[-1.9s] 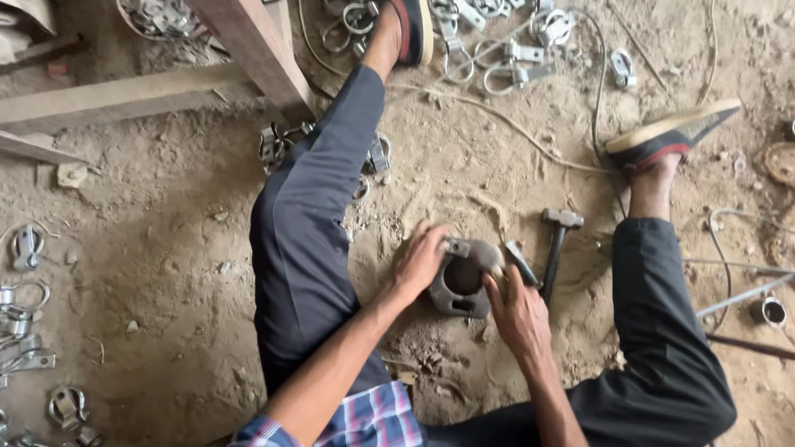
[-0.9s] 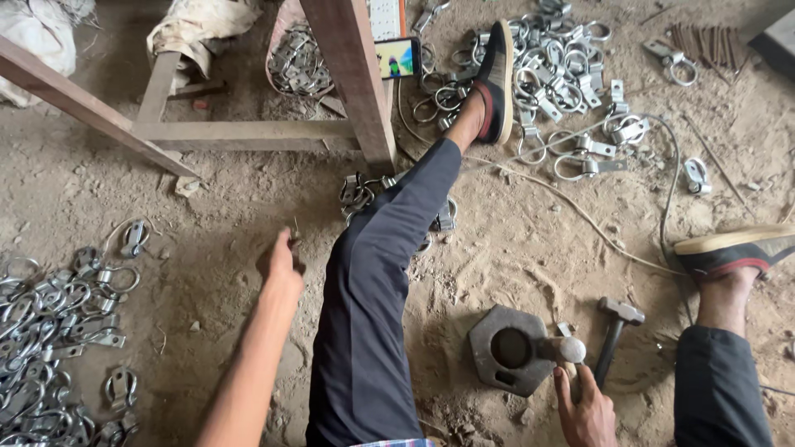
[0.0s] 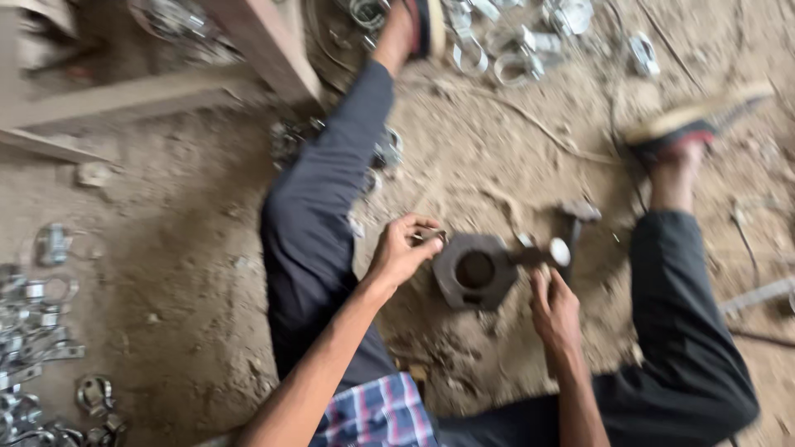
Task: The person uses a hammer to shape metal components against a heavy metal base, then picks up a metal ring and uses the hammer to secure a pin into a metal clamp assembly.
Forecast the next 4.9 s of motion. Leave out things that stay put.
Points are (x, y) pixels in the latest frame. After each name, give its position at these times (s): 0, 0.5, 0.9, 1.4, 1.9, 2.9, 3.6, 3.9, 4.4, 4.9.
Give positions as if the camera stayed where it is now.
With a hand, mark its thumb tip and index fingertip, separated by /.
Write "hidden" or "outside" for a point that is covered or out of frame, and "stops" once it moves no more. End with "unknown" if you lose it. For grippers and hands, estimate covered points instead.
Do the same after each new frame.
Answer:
wooden-handled hammer: (543, 267) (543, 276) (539, 271) (544, 257) (490, 266) (499, 275) (570, 250) (492, 257) (525, 260) (516, 263)
small metal bracket with a hole: (427, 236) (464, 243) (462, 247) (466, 248) (466, 248) (466, 248) (466, 248) (466, 247) (465, 244) (459, 246)
left hand: (437, 247)/(437, 232) (459, 255)/(459, 253) (463, 258)/(457, 233) (427, 240)/(420, 226) (413, 244)/(409, 227) (411, 247)/(406, 230) (410, 235)/(409, 224) (410, 241)/(408, 224) (462, 247)/(458, 238) (460, 252)/(453, 241)
right hand: (536, 275)/(536, 282) (536, 278)/(539, 287) (532, 282)/(546, 269) (533, 272)/(561, 265) (487, 271)/(498, 261) (500, 283)/(513, 286) (552, 273)/(564, 276) (493, 270)/(508, 271) (519, 279)/(533, 280) (514, 281)/(531, 264)

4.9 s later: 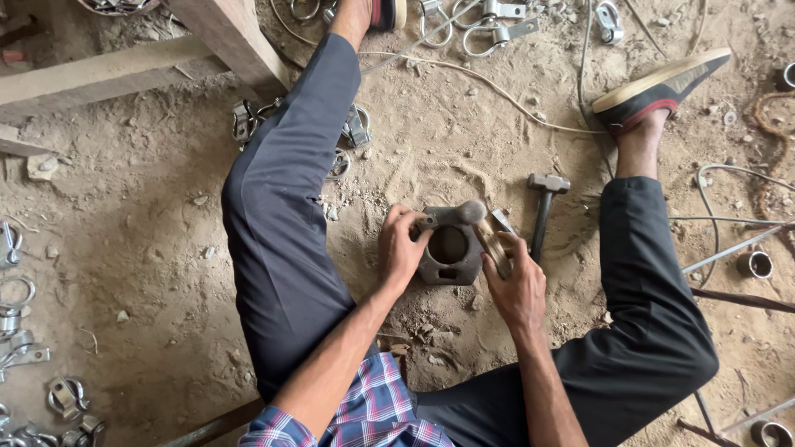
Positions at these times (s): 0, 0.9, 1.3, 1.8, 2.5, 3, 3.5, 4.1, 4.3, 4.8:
wooden-handled hammer: (484, 236) (441, 239) (491, 238) (491, 234) (489, 236) (584, 239) (577, 236) (574, 222) (574, 228) (588, 233)
small metal bracket with a hole: (426, 222) (415, 216) (411, 214) (134, 73) hidden hidden hidden hidden hidden hidden
left hand: (429, 229)/(421, 218) (374, 211)/(373, 203) (423, 213)/(413, 206) (143, 85)/(141, 77) (262, 88)/(258, 69) (463, 261)/(443, 213) (446, 229)/(465, 198) (426, 204)/(448, 184) (437, 207)/(461, 191) (433, 244)/(447, 248)
right hand: (483, 254)/(499, 236) (448, 265)/(452, 238) (492, 266)/(506, 240) (493, 264)/(506, 242) (489, 263)/(504, 239) (557, 265)/(592, 241) (556, 261)/(586, 245) (554, 256)/(584, 237) (556, 258)/(587, 239) (565, 258)/(588, 240)

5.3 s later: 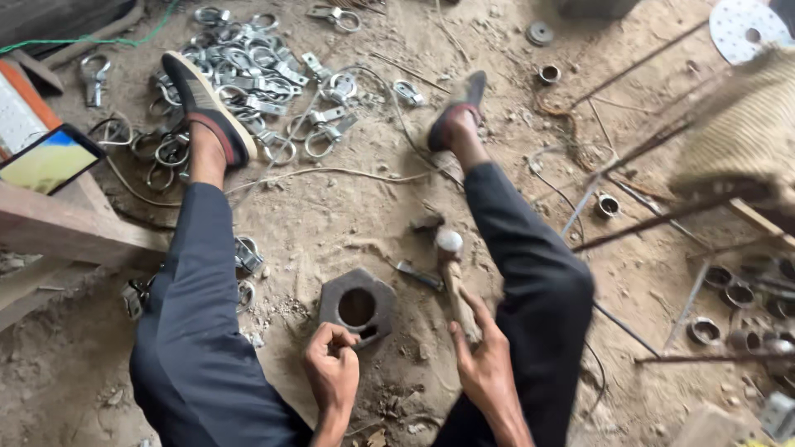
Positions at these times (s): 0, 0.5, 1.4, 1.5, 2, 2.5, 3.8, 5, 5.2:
wooden-handled hammer: (452, 273) (520, 304) (357, 417) (359, 390) (363, 352) (398, 136) (368, 166) stops
left hand: (340, 349)/(346, 342) (341, 369)/(337, 353) (318, 376)/(313, 369) (315, 378)/(307, 370) (324, 379)/(320, 367) (439, 370)/(447, 368) (430, 354)/(424, 348) (245, 256)/(230, 244) (272, 251)/(251, 239)
right hand: (449, 321)/(459, 286) (488, 396)/(536, 306) outside/(391, 400) outside/(391, 381) (371, 395)/(373, 345) (398, 173)/(409, 126) (504, 128)/(502, 122) (448, 249)/(471, 234) (454, 266)/(464, 257)

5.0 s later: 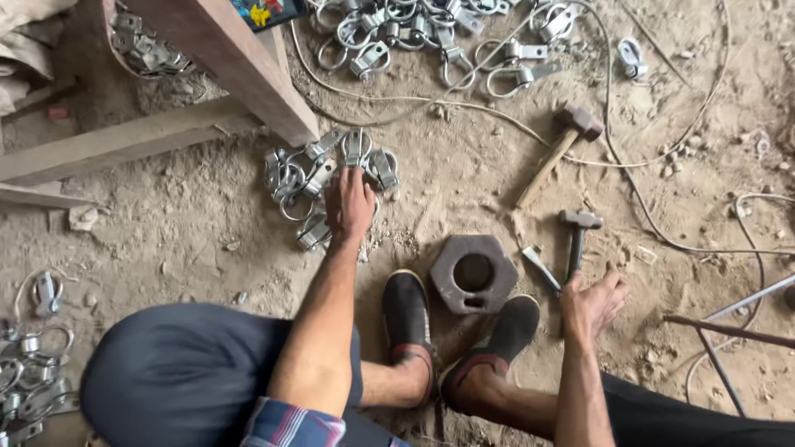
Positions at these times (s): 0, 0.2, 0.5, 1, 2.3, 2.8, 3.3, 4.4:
dark metal-handled hammer: (576, 246) (566, 254) (566, 252) (570, 249) (551, 276) (548, 272) (560, 281) (569, 268)
metal ring and clamp assembly: (384, 169) (384, 169) (371, 177) (368, 173) (446, 338) (457, 333) (468, 317) (463, 312)
left hand: (366, 189)/(358, 172) (393, 195)/(377, 174) (375, 200)/(376, 176) (375, 193)/(374, 174) (439, 308)/(442, 290) (453, 318)/(458, 285) (449, 292)/(458, 296) (472, 323)/(474, 297)
right hand: (574, 273)/(608, 268) (564, 287)/(579, 282) (565, 291)/(577, 296) (561, 281)/(572, 282) (522, 322)/(523, 293) (500, 331)/(521, 303) (505, 324)/(527, 304) (507, 305)/(532, 297)

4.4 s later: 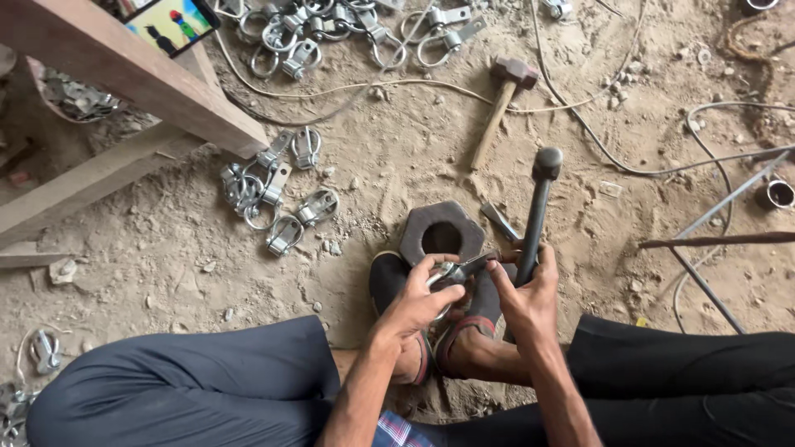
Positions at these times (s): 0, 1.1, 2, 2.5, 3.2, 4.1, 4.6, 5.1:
dark metal-handled hammer: (538, 214) (458, 238) (445, 239) (456, 233) (457, 232) (453, 230) (447, 247) (451, 239)
metal ring and clamp assembly: (450, 277) (399, 240) (397, 236) (401, 221) (391, 211) (405, 224) stops
left hand: (460, 286)/(459, 261) (383, 250)/(385, 238) (379, 228)/(394, 234) (398, 228)/(390, 213) (381, 210)/(379, 206) (381, 230)/(381, 231) (370, 220)/(375, 220) (369, 218)/(377, 217)
right hand: (488, 262)/(514, 251) (461, 280)/(472, 281) (458, 282)/(462, 248) (463, 278)/(468, 241) (464, 279)/(471, 241) (462, 279)/(467, 245) (467, 292)/(463, 254) (461, 282)/(463, 247)

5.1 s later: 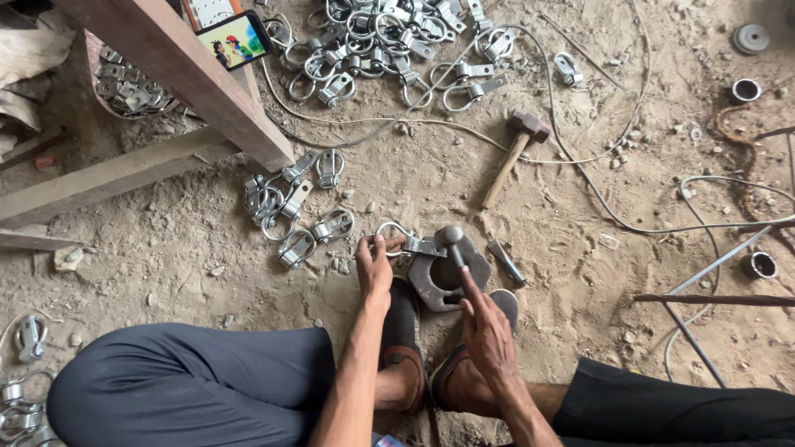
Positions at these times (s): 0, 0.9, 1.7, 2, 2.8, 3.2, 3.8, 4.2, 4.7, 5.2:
dark metal-handled hammer: (457, 258) (462, 256) (455, 262) (459, 259) (466, 258) (466, 258) (468, 251) (450, 266) stops
metal ring and clamp assembly: (409, 243) (401, 242) (396, 232) (398, 237) (420, 271) (414, 260) (405, 255) (396, 245) (396, 248) (392, 243)
left hand: (378, 234)/(386, 235) (373, 238)/(379, 237) (400, 230)/(406, 216) (402, 235)/(403, 221) (431, 274)/(397, 242) (412, 244)/(396, 253) (403, 253)/(384, 253) (401, 247)/(384, 245) (400, 253)/(383, 259) (396, 248)/(391, 244)
right hand: (464, 302)/(469, 267) (466, 304)/(469, 270) (465, 303)/(466, 265) (464, 302)/(470, 264) (469, 296)/(477, 261) (473, 295)/(486, 263) (472, 293)/(478, 258) (467, 306)/(463, 275) stops

